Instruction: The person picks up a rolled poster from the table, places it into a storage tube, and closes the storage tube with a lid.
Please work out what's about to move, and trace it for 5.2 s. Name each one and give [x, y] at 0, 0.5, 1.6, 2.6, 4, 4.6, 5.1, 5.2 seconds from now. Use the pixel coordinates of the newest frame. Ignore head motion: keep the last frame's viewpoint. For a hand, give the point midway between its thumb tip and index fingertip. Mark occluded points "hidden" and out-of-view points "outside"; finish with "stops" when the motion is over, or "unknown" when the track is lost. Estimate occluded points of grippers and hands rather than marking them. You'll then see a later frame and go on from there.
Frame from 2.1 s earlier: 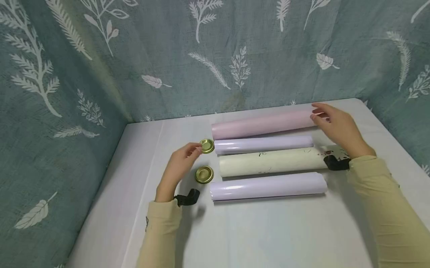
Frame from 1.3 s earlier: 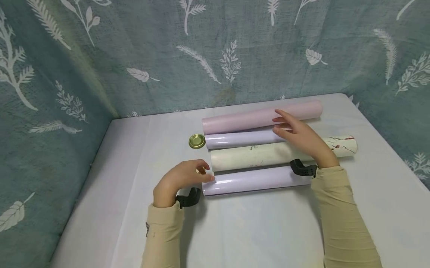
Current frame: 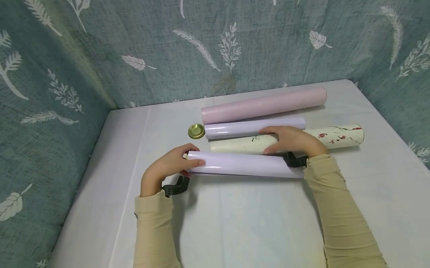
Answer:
glossy lavender rolled poster: [246, 165] [240, 172] [230, 175] [217, 170] [183, 155] [174, 153] [169, 155] [167, 153]
cream storage tube with red blossom print: [287, 141] [289, 144] [289, 144] [291, 142] [291, 141] [295, 138] stops
left hand: [198, 159] [190, 157] [184, 144] [174, 135] [145, 143] [142, 143] [134, 142] [132, 142]
right hand: [255, 142] [256, 146] [251, 150] [252, 146] [250, 145] [255, 140] stops

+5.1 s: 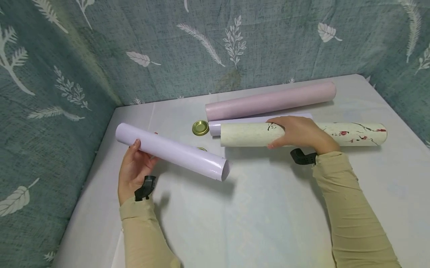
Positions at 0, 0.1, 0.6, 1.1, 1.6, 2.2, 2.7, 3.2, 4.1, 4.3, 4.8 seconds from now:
glossy lavender rolled poster: [172, 152] [170, 149] [161, 142] [164, 140] [169, 139] [170, 140] [170, 143] [175, 145] [185, 147] [186, 147] [188, 146]
cream storage tube with red blossom print: [303, 135] [303, 135] [303, 135] [300, 134] [298, 135] [298, 135] [297, 138] stops
left hand: [138, 138] [136, 138] [126, 140] [130, 144] [137, 141] [138, 140] [139, 139] [137, 139] [139, 139] [141, 138] [143, 139]
right hand: [261, 136] [261, 136] [260, 136] [258, 136] [256, 135] [256, 137] [254, 141] [252, 145] stops

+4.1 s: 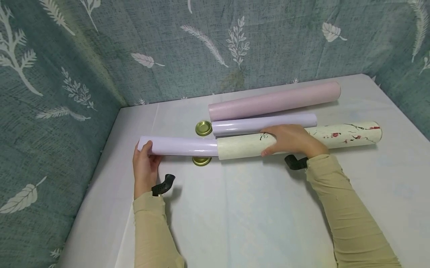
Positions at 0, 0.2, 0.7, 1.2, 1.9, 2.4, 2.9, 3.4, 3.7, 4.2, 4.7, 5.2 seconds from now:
glossy lavender rolled poster: [188, 147] [189, 147] [192, 146] [194, 146] [196, 146] [199, 147] [201, 147] [204, 147] stops
left hand: [143, 139] [145, 138] [147, 139] [150, 139] [154, 140] [156, 139] [159, 140] [160, 141] [158, 142] [159, 142] [160, 141] [165, 142]

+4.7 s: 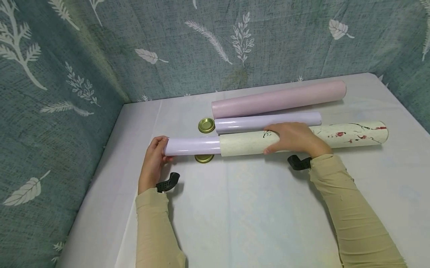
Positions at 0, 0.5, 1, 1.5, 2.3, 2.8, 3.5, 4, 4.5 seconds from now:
left hand: [163, 138] [167, 138] [171, 140] [179, 143] [182, 145] [185, 144] [191, 143] stops

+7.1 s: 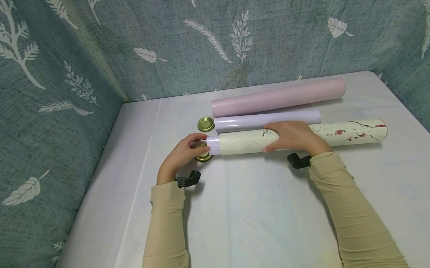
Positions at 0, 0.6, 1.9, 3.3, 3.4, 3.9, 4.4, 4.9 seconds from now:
round gold metal lid: [204, 155] [204, 155] [204, 155] [204, 155] [204, 155] [204, 155] [205, 152] [203, 141]
left hand: [203, 143] [207, 143] [215, 142] [216, 143] [216, 143] [212, 148] [204, 150] [203, 139]

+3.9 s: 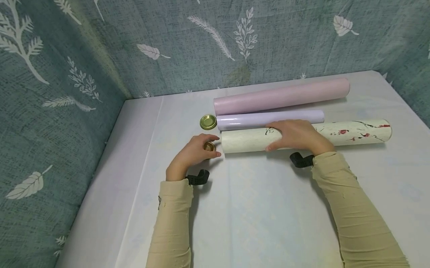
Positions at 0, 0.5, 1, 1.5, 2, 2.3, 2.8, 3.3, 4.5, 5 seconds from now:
round gold metal lid: [209, 149] [208, 149] [206, 139] [206, 139] [209, 140] [210, 142] [210, 141] [208, 137] [220, 142] [220, 143]
left hand: [214, 146] [206, 148] [205, 136] [201, 142] [208, 138] [209, 139] [210, 139] [206, 135] [215, 138] [215, 140]

